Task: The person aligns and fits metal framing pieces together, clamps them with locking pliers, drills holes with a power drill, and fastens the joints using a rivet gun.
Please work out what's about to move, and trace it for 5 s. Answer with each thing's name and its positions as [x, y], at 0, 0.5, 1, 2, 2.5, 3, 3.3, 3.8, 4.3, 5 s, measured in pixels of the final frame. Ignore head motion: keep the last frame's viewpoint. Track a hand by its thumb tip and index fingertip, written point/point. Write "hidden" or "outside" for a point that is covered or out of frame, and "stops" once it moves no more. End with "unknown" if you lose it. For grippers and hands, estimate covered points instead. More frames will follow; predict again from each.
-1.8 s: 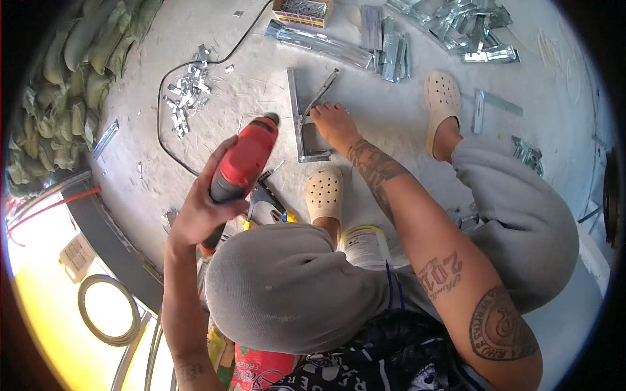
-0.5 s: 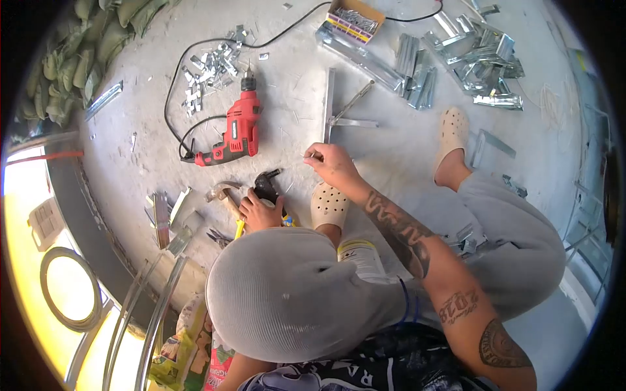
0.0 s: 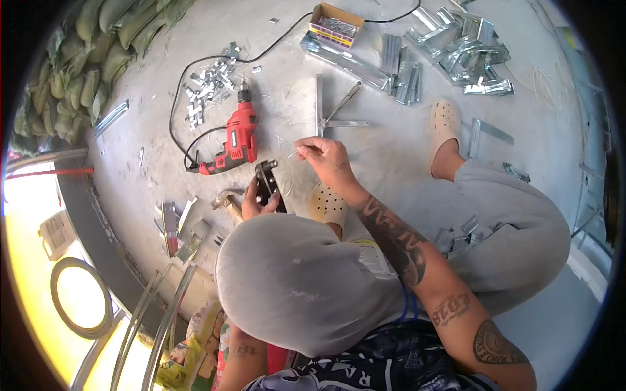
black rivet gun with yellow handles: [270, 192] [274, 179] [270, 179] [269, 155] [293, 161] [303, 161] [305, 160] [313, 161] [308, 157] [311, 156]
small silver rivet: [292, 154] [288, 145] [278, 143] [303, 105] hidden hidden hidden hidden hidden hidden
left hand: [278, 196]/[259, 180] [280, 184]/[262, 160] [272, 181]/[256, 158] [247, 196]/[288, 178] [283, 204]/[289, 189] [307, 196]/[310, 189] [312, 192]/[313, 187] [315, 190]/[315, 186] [309, 190]/[309, 191] [313, 191]/[305, 173]
right hand: [302, 150]/[298, 145] [299, 141]/[295, 137] [280, 151]/[296, 119] [257, 139]/[248, 143] [276, 160]/[303, 141] [291, 161]/[307, 146] [292, 157]/[304, 145] [300, 166]/[304, 168] [296, 163]/[304, 165] [304, 153]/[300, 158]

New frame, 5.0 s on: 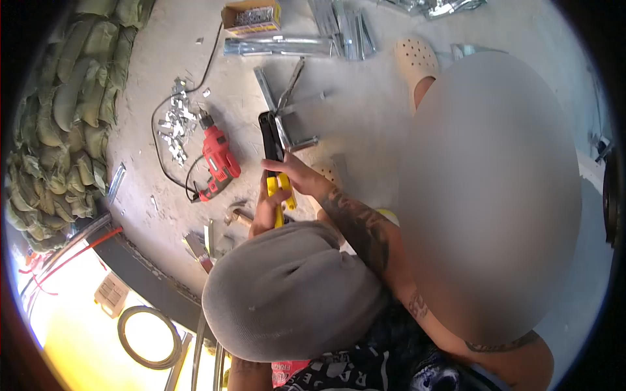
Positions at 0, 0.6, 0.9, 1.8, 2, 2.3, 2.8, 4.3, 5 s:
black rivet gun with yellow handles: [274, 158] [270, 160] [275, 154] [274, 156] [271, 157] [255, 175] [228, 218] [239, 286] [239, 286]
F-shaped metal frame: [278, 115] [278, 115] [278, 115] [278, 115] [278, 115] [278, 115] [278, 115] [253, 105] [263, 113]
locking C-clamp pliers: [291, 83] [291, 83] [291, 83] [291, 83] [291, 83] [291, 83] [291, 83] [282, 129] [263, 180]
left hand: [287, 192]/[279, 173] [283, 199]/[275, 178] [287, 180]/[277, 174] [287, 182]/[288, 180] [289, 178]/[293, 180] [277, 189]/[277, 189] [255, 230]/[251, 227] [279, 154]/[287, 156] [254, 188]/[276, 188]
right hand: [262, 162]/[266, 165] [274, 142]/[267, 158] [264, 161]/[267, 160] [260, 158]/[268, 156] [261, 162]/[264, 159] [245, 170]/[251, 162] [294, 127]/[302, 124] [268, 132]/[278, 122] [284, 115]/[275, 104]

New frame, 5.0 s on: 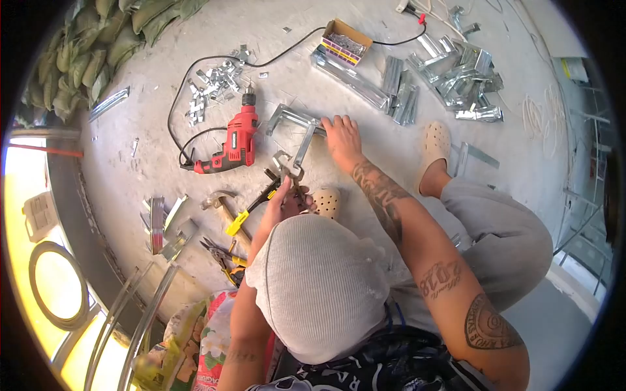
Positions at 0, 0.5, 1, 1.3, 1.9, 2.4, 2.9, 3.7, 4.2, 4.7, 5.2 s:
F-shaped metal frame: [305, 123] [301, 118] [355, 3] [397, 154] [422, 144] [535, 125] [545, 147] [422, 234] [424, 274] outside [463, 378]
locking C-clamp pliers: [291, 178] [240, 181] [146, 103] [242, 84] [346, 167] [338, 305] [341, 324] [335, 324] stops
left hand: [288, 179]/[306, 189] [260, 198]/[258, 186] [149, 189]/[192, 94] [315, 294]/[288, 186] [257, 279]/[291, 236] [345, 339]/[329, 331] [341, 352]/[331, 343] [334, 321]/[398, 307] [310, 360]/[352, 388] outside outside
right hand: [329, 135]/[327, 122] [313, 133]/[306, 125] [384, 29]/[402, 6] [400, 51]/[433, 30] [442, 189]/[378, 106] [563, 126]/[515, 57] [564, 127]/[534, 77] [498, 235]/[400, 211] outside/[394, 262] unknown

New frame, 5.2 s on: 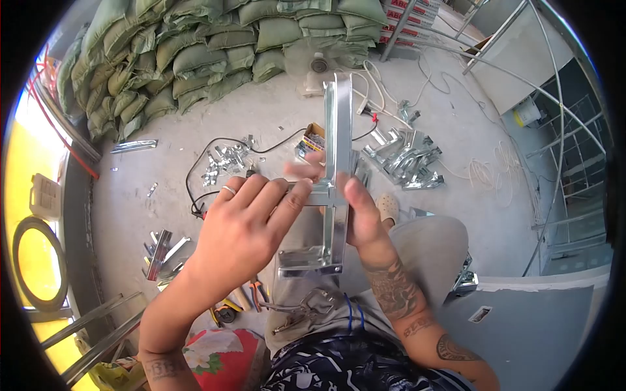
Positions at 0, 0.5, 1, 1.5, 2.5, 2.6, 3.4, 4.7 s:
F-shaped metal frame: [336, 188] [336, 192] [324, 195] [319, 201] [306, 179] [303, 175] [315, 196] [314, 185]
locking C-clamp pliers: [308, 311] [308, 311] [308, 311] [308, 311] [308, 311] [308, 311] [308, 311] [255, 215]
left hand: [281, 216]/[299, 183] [293, 208]/[313, 180] [297, 209]/[303, 189] [300, 203]/[295, 194] [310, 213]/[308, 196] [311, 209]/[306, 191] [289, 224]/[277, 201] [243, 233]/[253, 228]
right hand: [352, 178]/[312, 154] [341, 167]/[313, 162] [323, 170]/[302, 175] [317, 170]/[300, 182] [296, 194]/[324, 178] [293, 188]/[320, 173] [293, 181]/[316, 177] [287, 171]/[323, 172]

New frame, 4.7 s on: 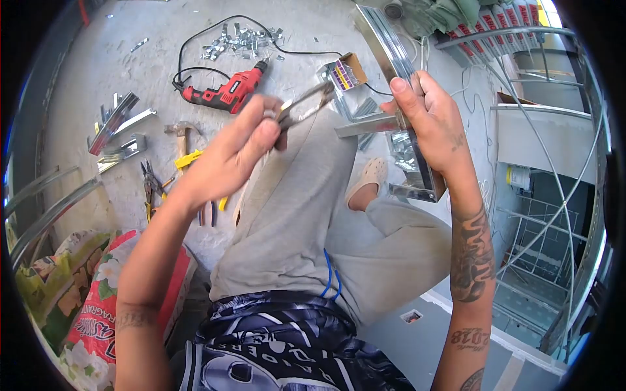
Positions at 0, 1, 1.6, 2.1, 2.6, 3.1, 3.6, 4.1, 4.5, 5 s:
F-shaped metal frame: [406, 117] [409, 115] [410, 115] [405, 114] [405, 116] [441, 80] [444, 80] [325, 104] [303, 112] [298, 119]
locking C-clamp pliers: [296, 108] [350, 127] [358, 118] [352, 118] [350, 121] [388, 96] [399, 89] [308, 130] [292, 138] [299, 134]
left hand: [279, 123]/[283, 123] [336, 139]/[345, 113] [350, 120]/[366, 104] [339, 125]/[358, 102] [342, 130]/[346, 105] [388, 102]/[361, 90] [409, 94]/[380, 86] [483, 266]/[479, 206] [352, 85]/[345, 65] [229, 116]/[245, 79]
right hand: [396, 81]/[416, 109] [398, 84]/[420, 108] [394, 82]/[402, 91] [385, 80]/[394, 88] [374, 76]/[410, 101] [597, 127]/[579, 98] [408, 102]/[416, 78] [314, 125]/[317, 117] [299, 132]/[299, 121] [304, 141]/[306, 130]

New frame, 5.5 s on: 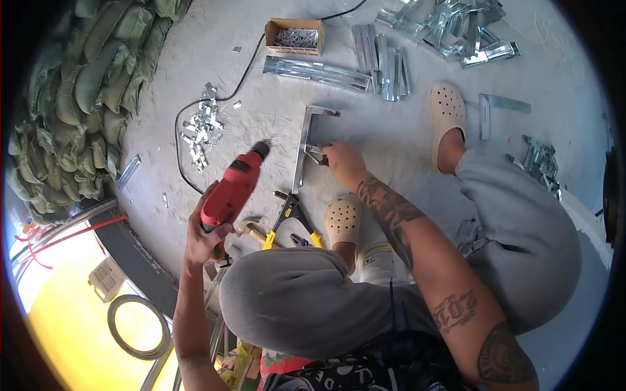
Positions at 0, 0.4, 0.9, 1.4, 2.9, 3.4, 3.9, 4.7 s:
red power drill: [230, 193] [264, 197] [263, 192] [266, 190] [269, 178] [273, 175] [268, 190] [241, 164]
left hand: [227, 229]/[216, 187] [263, 230]/[252, 187] [262, 226]/[251, 183] [265, 220]/[254, 179] [266, 200]/[260, 160] [270, 197]/[263, 159] [269, 220]/[263, 172] [246, 187]/[244, 164]
right hand: [326, 153]/[321, 151] [322, 148]/[327, 154] [321, 148]/[328, 155] [321, 149]/[326, 154] [324, 153]/[323, 152] [324, 148]/[322, 145] [320, 154]/[321, 155] [326, 51]/[326, 48]

